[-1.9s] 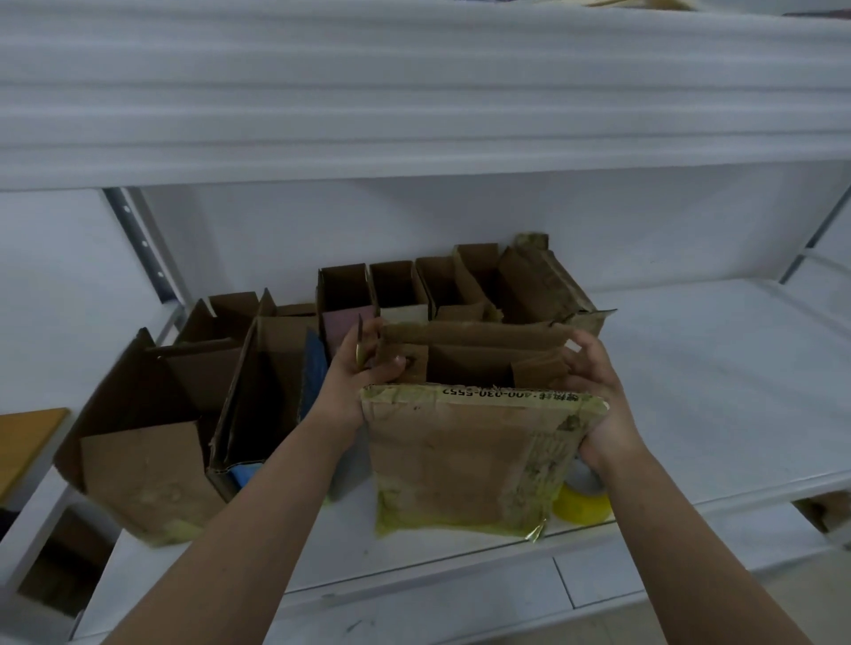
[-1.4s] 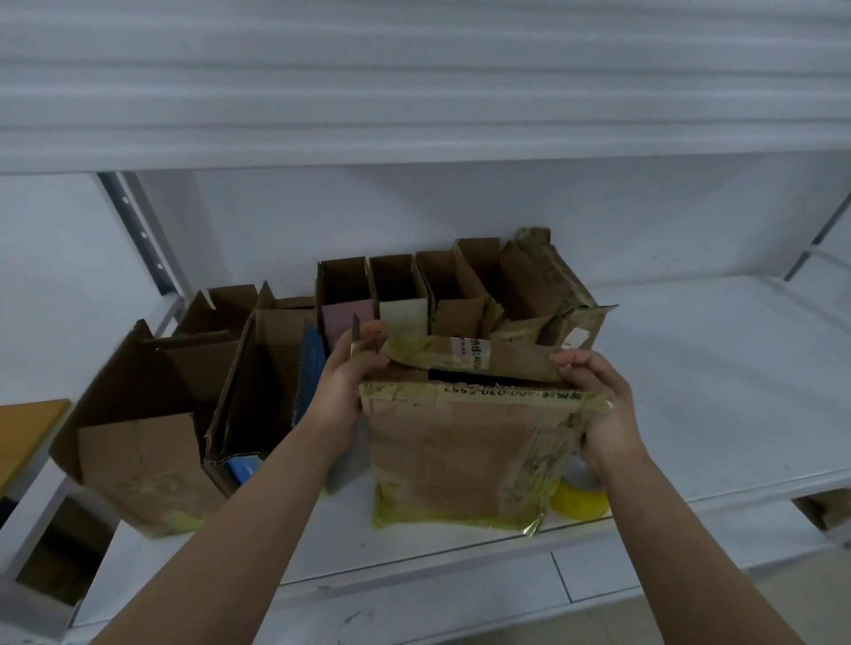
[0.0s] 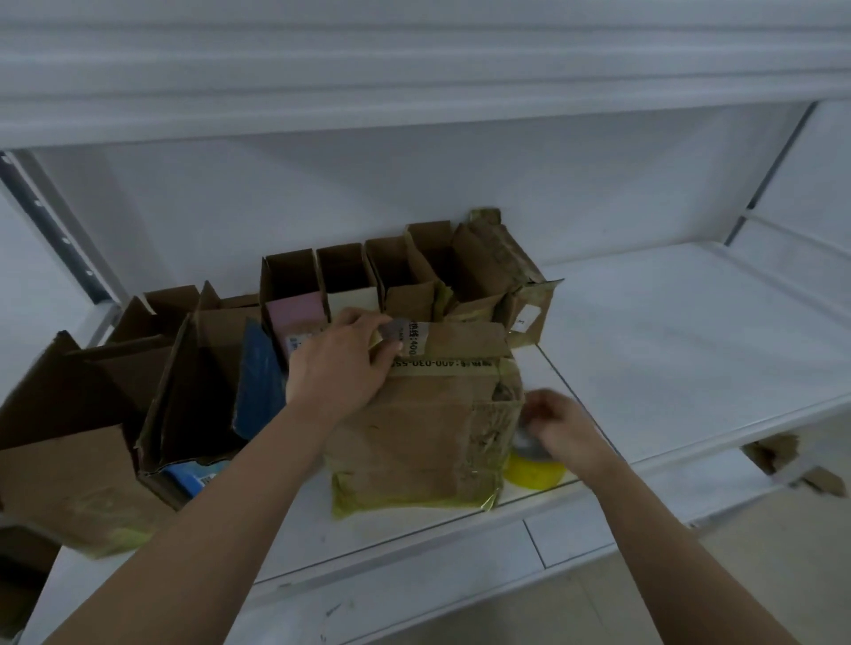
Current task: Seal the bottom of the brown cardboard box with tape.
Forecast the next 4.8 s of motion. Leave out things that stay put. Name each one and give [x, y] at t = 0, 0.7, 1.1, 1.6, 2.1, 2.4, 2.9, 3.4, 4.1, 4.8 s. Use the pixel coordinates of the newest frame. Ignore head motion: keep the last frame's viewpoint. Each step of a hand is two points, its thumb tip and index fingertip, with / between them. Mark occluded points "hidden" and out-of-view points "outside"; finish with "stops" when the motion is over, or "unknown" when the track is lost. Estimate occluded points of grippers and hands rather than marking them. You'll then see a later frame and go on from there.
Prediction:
yellow tape roll: [535, 461] [554, 452] [568, 342] [400, 336] [405, 313] [383, 310] [418, 292] [455, 301] [481, 322] [434, 330]
yellow utility knife: [388, 332] [383, 335] [385, 330] [315, 316] [317, 301] [294, 302] [331, 289] [340, 284] [306, 295] [276, 342]
left hand: [397, 335]/[385, 310] [395, 336]/[381, 312] [397, 331]/[386, 311] [365, 302]/[370, 317] [360, 295]/[360, 318] [344, 303]/[339, 320] [377, 288]/[369, 299] [376, 287]/[367, 298] [344, 292]/[343, 302] [311, 327]/[307, 339]
right hand: [522, 423]/[509, 413] [516, 454]/[523, 447] [558, 370]/[567, 365] [398, 360]/[403, 354] [392, 279]/[409, 291] [396, 294]/[405, 301] [422, 260]/[426, 283] [432, 262]/[449, 289] [441, 293]/[466, 320] [382, 321]/[443, 312]

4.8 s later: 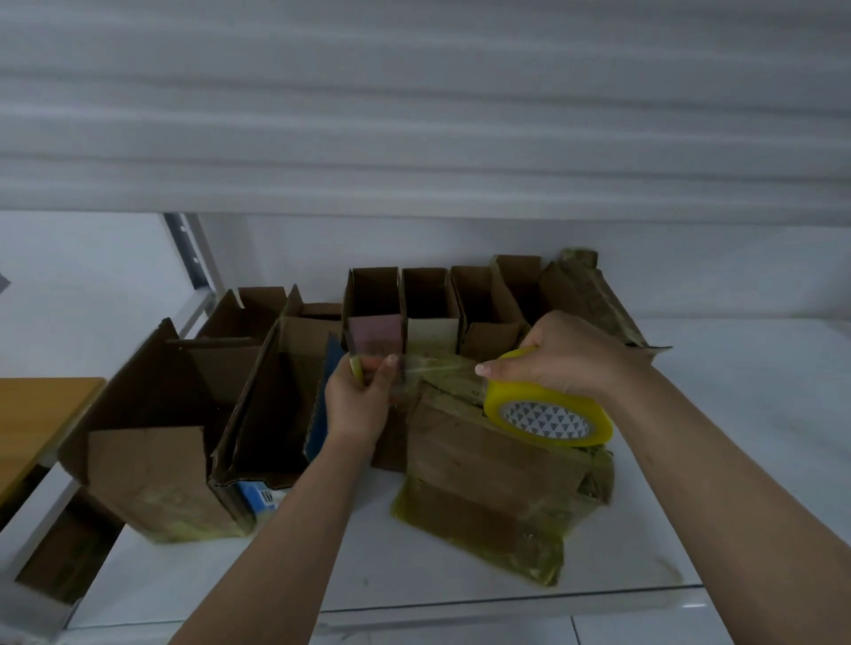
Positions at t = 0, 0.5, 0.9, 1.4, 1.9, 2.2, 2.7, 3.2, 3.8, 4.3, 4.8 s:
brown cardboard box: [499, 471] [499, 471] [499, 465] [496, 462] [504, 476] [516, 467] [525, 473] [527, 471] [529, 479] [534, 476] [542, 494]
yellow tape roll: [547, 406] [529, 399] [531, 398] [531, 399] [527, 388] [623, 419] [682, 450] [706, 514] [649, 548] [641, 562] [680, 594]
yellow utility knife: [355, 364] [364, 379] [380, 360] [401, 334] [454, 355] [462, 348] [475, 353] [482, 361] [532, 389] [582, 417] [579, 421]
left hand: [391, 355]/[386, 367] [394, 369]/[392, 376] [416, 375]/[419, 411] [424, 341]/[412, 332] [464, 350]/[456, 367] [492, 353]/[468, 376] [514, 370]/[467, 371] [524, 400]/[474, 361] [536, 410]/[492, 355] [619, 415]/[593, 424] [602, 413]/[593, 443]
right hand: [473, 368]/[543, 372] [455, 363]/[516, 357] [460, 357]/[519, 362] [458, 346]/[519, 360] [541, 337]/[530, 349] [574, 346]/[625, 376] [636, 376]/[662, 396] [626, 443]/[686, 455] [603, 455]/[628, 488] [621, 497]/[625, 497] [615, 497]/[653, 526]

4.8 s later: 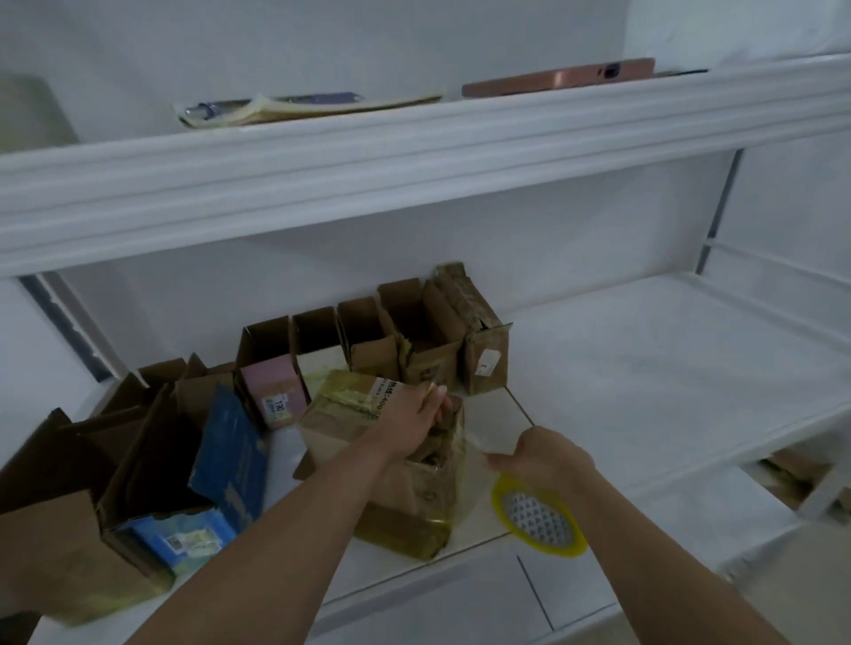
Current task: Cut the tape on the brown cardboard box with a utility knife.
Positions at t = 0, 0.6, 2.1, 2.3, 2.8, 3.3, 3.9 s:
yellow tape roll: [539, 513] [551, 509] [572, 535] [564, 524] [548, 480] [513, 475] [525, 490]
yellow utility knife: [428, 396] [441, 420] [440, 377] [443, 394] [451, 443] [376, 400] [300, 405]
left hand: [441, 384]/[446, 411] [462, 388]/[479, 423] [451, 378]/[441, 393] [461, 415]/[444, 385] [429, 490]/[444, 449] [420, 386]/[410, 396] [338, 413]/[315, 440]
right hand: [473, 450]/[518, 467] [504, 449]/[503, 454] [538, 460]/[540, 478] [533, 451]/[531, 463] [522, 410]/[516, 422] [474, 403]/[459, 411] [475, 425]/[473, 428]

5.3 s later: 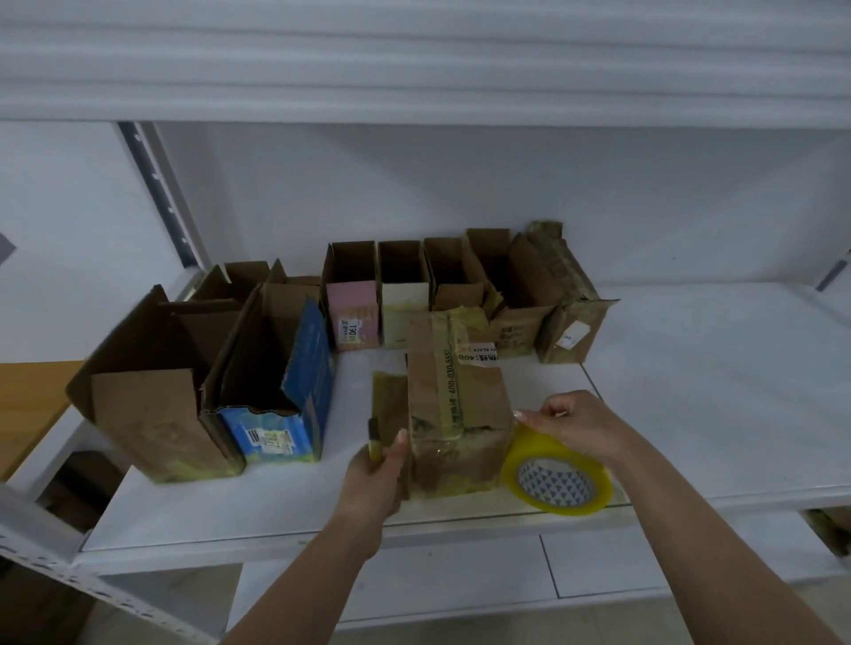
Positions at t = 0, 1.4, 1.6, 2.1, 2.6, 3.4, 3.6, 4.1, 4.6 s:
brown cardboard box: [455, 403] [455, 403] [455, 403] [466, 404] [460, 395] [484, 417] [474, 416] [463, 422] [446, 403]
yellow tape roll: [556, 472] [617, 491] [617, 497] [639, 522] [614, 509] [678, 497] [652, 492] [642, 488] [588, 478]
yellow utility knife: [375, 443] [534, 422] [535, 422] [499, 370] [504, 356] [508, 390] [573, 389] [463, 427] [512, 368]
left hand: [401, 425]/[408, 454] [541, 410]/[507, 438] [542, 412]/[506, 429] [520, 373]/[505, 380] [533, 394]/[489, 350] [495, 400]/[506, 396] [598, 417]/[550, 377] [464, 453]/[495, 399] [573, 384]/[541, 414]
right hand: [508, 408]/[537, 431] [569, 421]/[558, 432] [573, 420]/[567, 436] [606, 444]/[600, 453] [593, 430]/[583, 442] [661, 420]/[654, 426] [639, 417]/[629, 424] [613, 408]/[598, 414] [554, 391]/[537, 397]

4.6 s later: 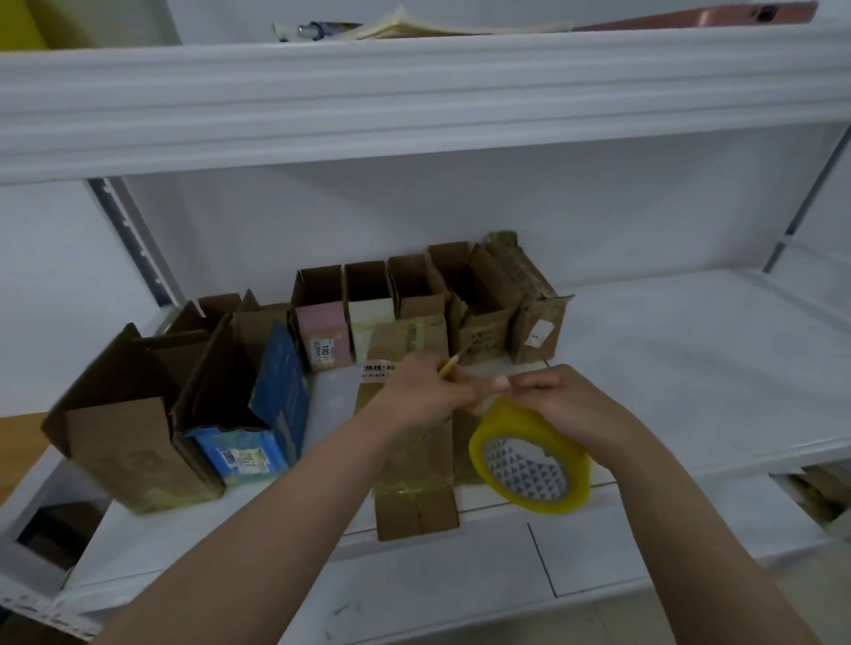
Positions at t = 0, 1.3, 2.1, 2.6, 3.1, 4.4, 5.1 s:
brown cardboard box: [410, 419] [410, 419] [410, 419] [410, 419] [410, 419] [419, 399] [420, 396]
yellow tape roll: [529, 456] [523, 458] [507, 466] [501, 468] [541, 479] [569, 507] [578, 442]
yellow utility knife: [452, 363] [321, 424] [321, 440] [445, 367] [468, 381] [474, 376] [521, 376]
left hand: [505, 371]/[483, 402] [350, 413]/[347, 446] [354, 431]/[344, 456] [451, 360]/[451, 404] [466, 381]/[455, 418] [460, 408]/[457, 386] [566, 389]/[551, 404]
right hand: [494, 381]/[480, 388] [457, 416]/[489, 420] [450, 422]/[472, 426] [454, 416]/[472, 429] [500, 428]/[490, 428] [545, 434]/[534, 441] [583, 368]/[565, 384]

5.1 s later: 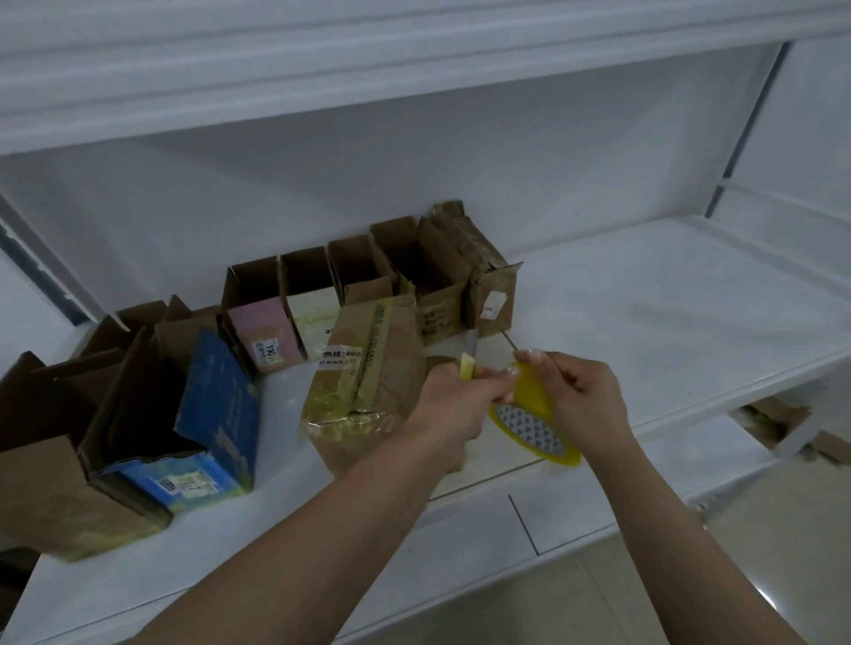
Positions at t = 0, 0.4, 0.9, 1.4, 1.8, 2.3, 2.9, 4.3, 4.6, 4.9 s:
yellow tape roll: [535, 416] [540, 391] [526, 393] [556, 393] stops
yellow utility knife: [468, 358] [479, 367] [340, 337] [259, 454] [281, 439] hidden hidden [269, 469] stops
left hand: [515, 365]/[501, 383] [516, 387]/[512, 390] [368, 341]/[386, 340] [279, 453]/[276, 455] [285, 440]/[277, 417] [347, 430]/[334, 395] [315, 435]/[313, 428] [369, 419]/[369, 383] stops
right hand: [529, 342]/[514, 360] [533, 348]/[532, 341] [526, 381]/[522, 380] [472, 384]/[492, 355] [419, 377]/[419, 363] [377, 423]/[392, 404] [381, 437]/[391, 404] [399, 420]/[425, 443] [429, 401]/[435, 430] [401, 429]/[426, 425]

